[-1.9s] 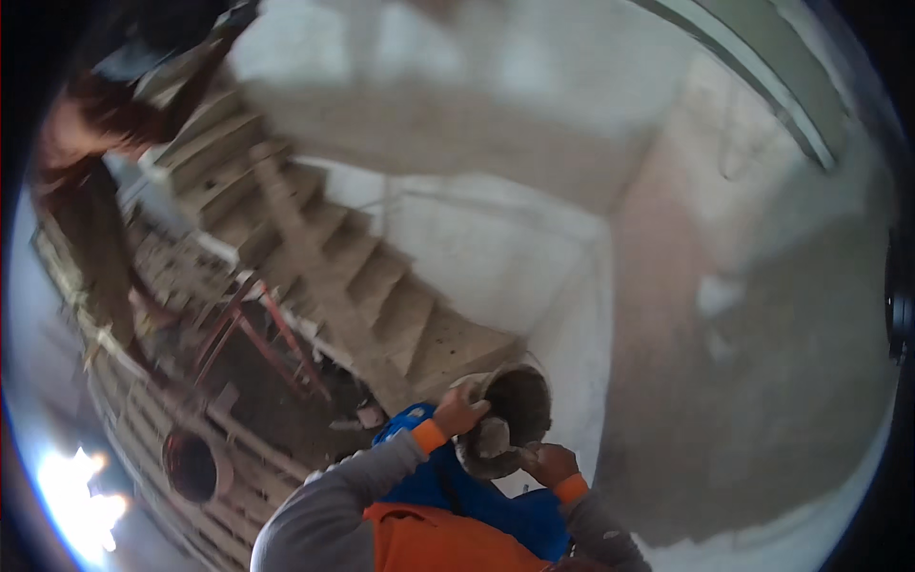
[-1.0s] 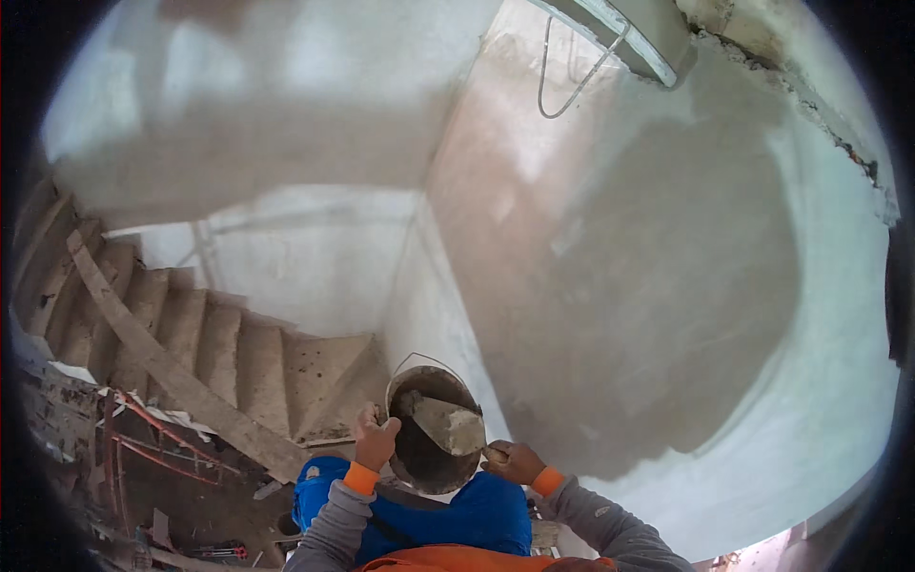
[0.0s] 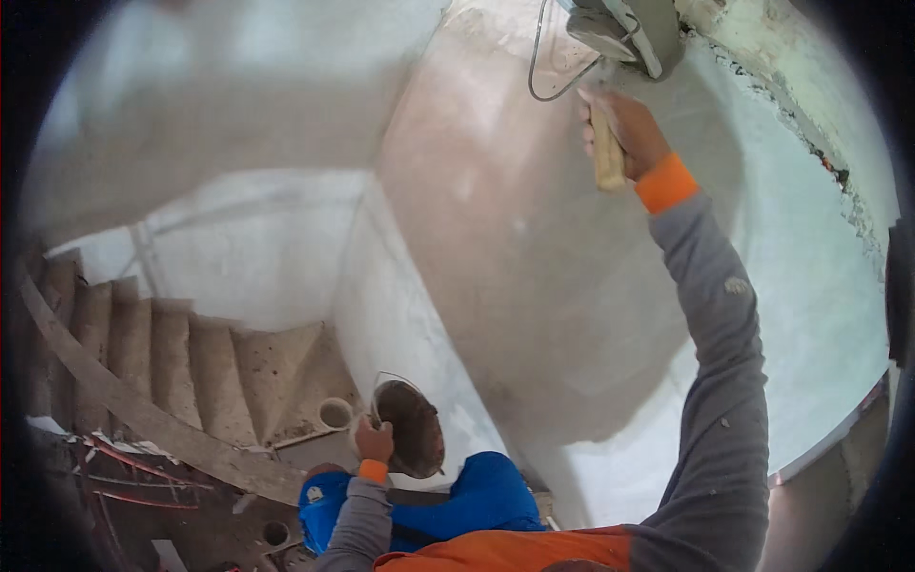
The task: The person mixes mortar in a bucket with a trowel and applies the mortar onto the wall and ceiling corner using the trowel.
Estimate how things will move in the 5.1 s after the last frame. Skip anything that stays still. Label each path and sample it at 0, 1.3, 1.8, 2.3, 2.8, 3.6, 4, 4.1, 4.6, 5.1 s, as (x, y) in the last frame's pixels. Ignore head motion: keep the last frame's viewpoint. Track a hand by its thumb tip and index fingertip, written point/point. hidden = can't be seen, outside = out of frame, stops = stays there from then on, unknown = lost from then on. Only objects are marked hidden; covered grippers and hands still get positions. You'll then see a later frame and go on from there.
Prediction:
steel trowel with wooden handle: (600, 50) (594, 27) (630, 18) (599, 3) (672, 139) (637, 74) (664, 60) (669, 73) (676, 71) (641, 50)
right hand: (590, 89)/(585, 96) (601, 40)/(597, 47) (649, 40)/(629, 39) (626, 15)/(609, 17) (680, 192)/(673, 180) (648, 118)/(661, 123) (659, 97)/(673, 106) (662, 107)/(676, 116) (665, 106)/(676, 113) (641, 73)/(653, 86)

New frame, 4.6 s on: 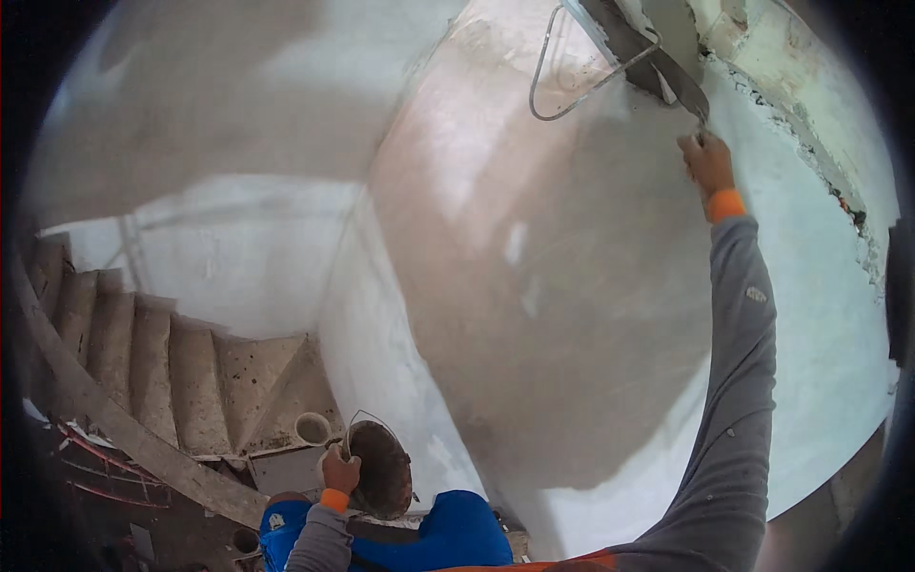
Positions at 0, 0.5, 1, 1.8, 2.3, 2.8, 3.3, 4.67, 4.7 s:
mortar bucket with wire handle: (375, 468) (371, 470) (369, 471) (373, 466) (391, 476) (408, 478) (395, 446) (368, 457) (366, 457)
steel trowel with wooden handle: (689, 94) (652, 69) (661, 70) (423, 467) (389, 504) (400, 499) (485, 422) (626, 15) (628, 8)
left hand: (354, 457)/(341, 448) (352, 456)/(339, 445) (351, 457)/(335, 446) (342, 460)/(326, 453) (380, 468)/(363, 459) (395, 471)/(379, 463) (358, 436)/(345, 437) (349, 444)/(339, 436) (348, 444)/(338, 436)
right hand: (675, 132)/(686, 141) (650, 95)/(663, 110) (665, 107)/(680, 109) (472, 482)/(470, 468) (431, 504)/(426, 494) (435, 511)/(433, 498) (511, 467)/(513, 448) (658, 72)/(667, 81) (659, 65)/(667, 75)

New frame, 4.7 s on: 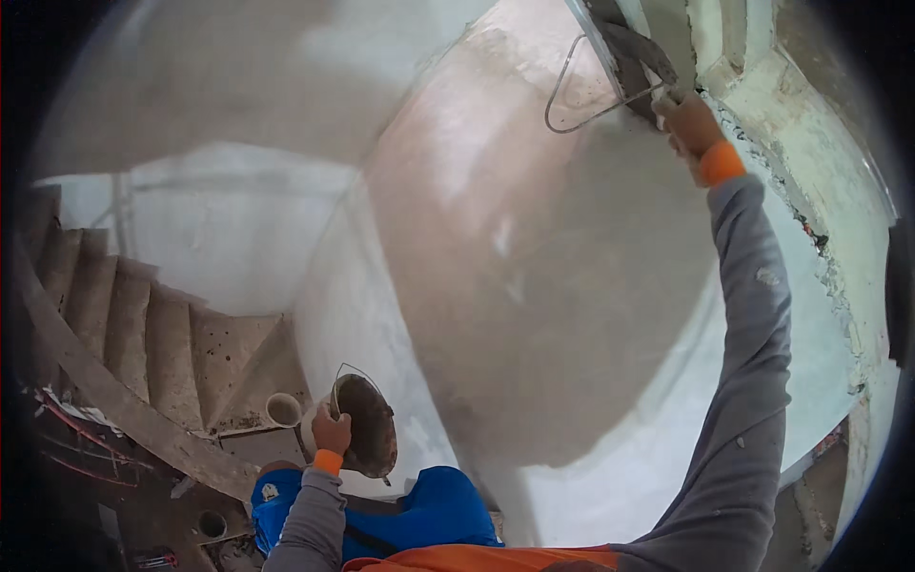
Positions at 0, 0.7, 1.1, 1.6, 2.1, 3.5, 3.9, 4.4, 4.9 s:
mortar bucket with wire handle: (360, 426) (359, 429) (362, 428) (376, 426) (392, 430) (357, 425) stops
steel trowel with wooden handle: (648, 56) (633, 62) (673, 61) (419, 420) (386, 462) (660, 73) (625, 49) (663, 60) (650, 75)
left hand: (344, 412)/(334, 404) (344, 413)/(331, 404) (345, 411)/(332, 403) (353, 417)/(339, 410) (383, 421)/(370, 413) (336, 411)/(326, 410) stops
right hand: (663, 104)/(667, 112) (647, 94)/(659, 100) (670, 108)/(680, 108) (469, 423)/(471, 412) (424, 461)/(420, 451) (672, 127)/(673, 135) (633, 89)/(643, 92) (668, 111)/(673, 107) (655, 118)/(667, 121)

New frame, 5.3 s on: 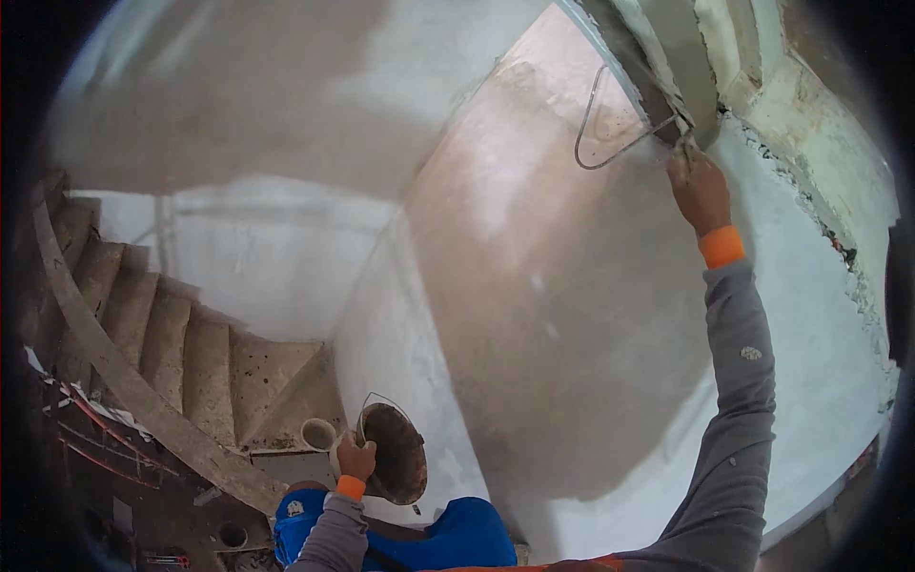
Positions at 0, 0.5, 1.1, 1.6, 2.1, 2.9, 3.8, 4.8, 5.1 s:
mortar bucket with wire handle: (387, 453) (385, 452) (388, 452) (388, 455) (390, 452) (425, 467) (391, 451) (384, 455) (383, 455)
steel trowel with wooden handle: (669, 103) (663, 73) (654, 57) (671, 74) (574, 253) (403, 494) (565, 265) (630, 55) (641, 44)
left hand: (369, 439)/(358, 434) (369, 438)/(358, 432) (371, 439)/(360, 434) (371, 439)/(361, 435) (367, 438)/(355, 435) (419, 450)/(403, 442) (368, 438)/(357, 434) stops
right hand: (673, 151)/(683, 149) (675, 118)/(687, 120) (669, 105)/(680, 110) (685, 119)/(699, 125) (602, 331)/(611, 303) (444, 501)/(441, 490) (587, 344)/(597, 318) (643, 105)/(656, 96) (664, 104)/(673, 98)

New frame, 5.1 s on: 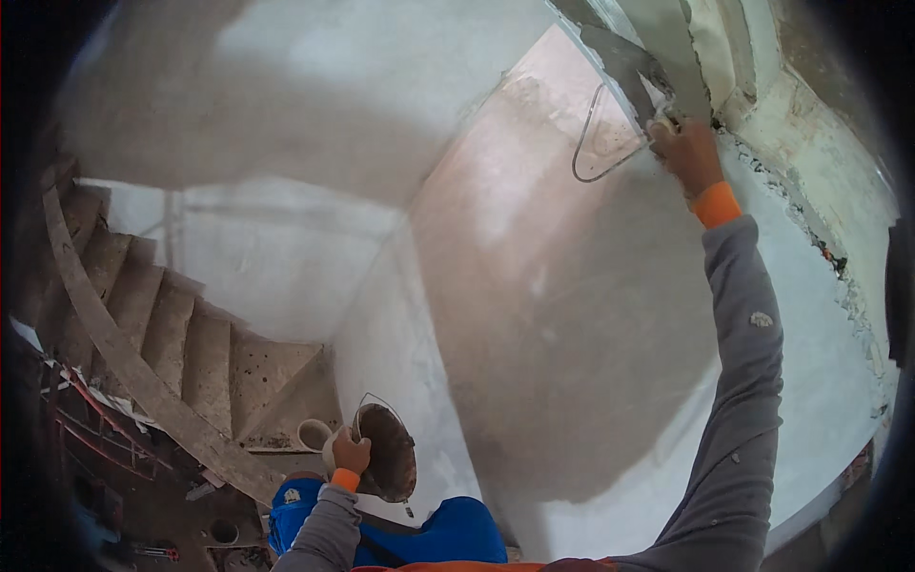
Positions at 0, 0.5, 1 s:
steel trowel with wooden handle: (636, 66) (632, 83) (650, 83)

